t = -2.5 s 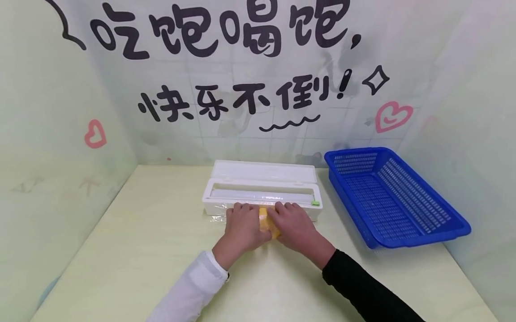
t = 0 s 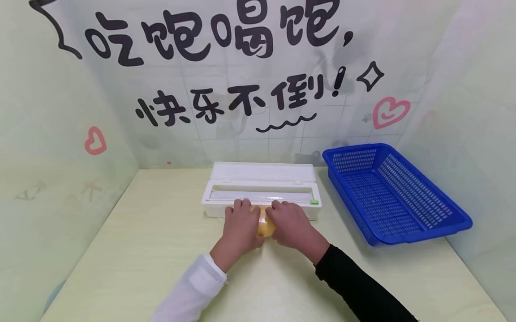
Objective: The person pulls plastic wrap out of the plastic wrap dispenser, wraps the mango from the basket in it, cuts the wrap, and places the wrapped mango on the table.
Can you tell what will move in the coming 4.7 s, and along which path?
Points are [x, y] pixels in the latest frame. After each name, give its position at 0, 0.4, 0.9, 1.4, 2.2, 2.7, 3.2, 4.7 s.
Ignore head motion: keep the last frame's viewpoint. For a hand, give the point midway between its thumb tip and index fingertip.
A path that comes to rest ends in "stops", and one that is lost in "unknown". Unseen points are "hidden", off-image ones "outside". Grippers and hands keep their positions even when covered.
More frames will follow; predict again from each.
left hand: [252, 227] [253, 225] [250, 224] [250, 225] [252, 219] [250, 222] [248, 216] [247, 226]

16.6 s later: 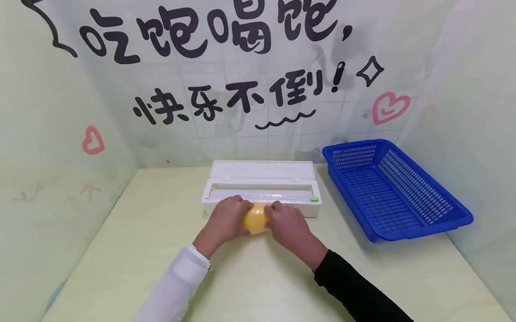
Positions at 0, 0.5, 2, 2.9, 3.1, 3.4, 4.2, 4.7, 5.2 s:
yellow mango: [256, 219] [254, 218] [263, 218] [270, 218] [275, 220] [290, 220] stops
clear plastic wrap sheet: [258, 207] [259, 208] [261, 209] [263, 209] [265, 209] [246, 211] stops
left hand: [244, 220] [246, 224] [248, 226] [247, 222] [250, 222] [277, 206] [306, 199] [303, 199] [284, 199]
right hand: [260, 219] [263, 222] [264, 226] [288, 198] [294, 200] [295, 202] stops

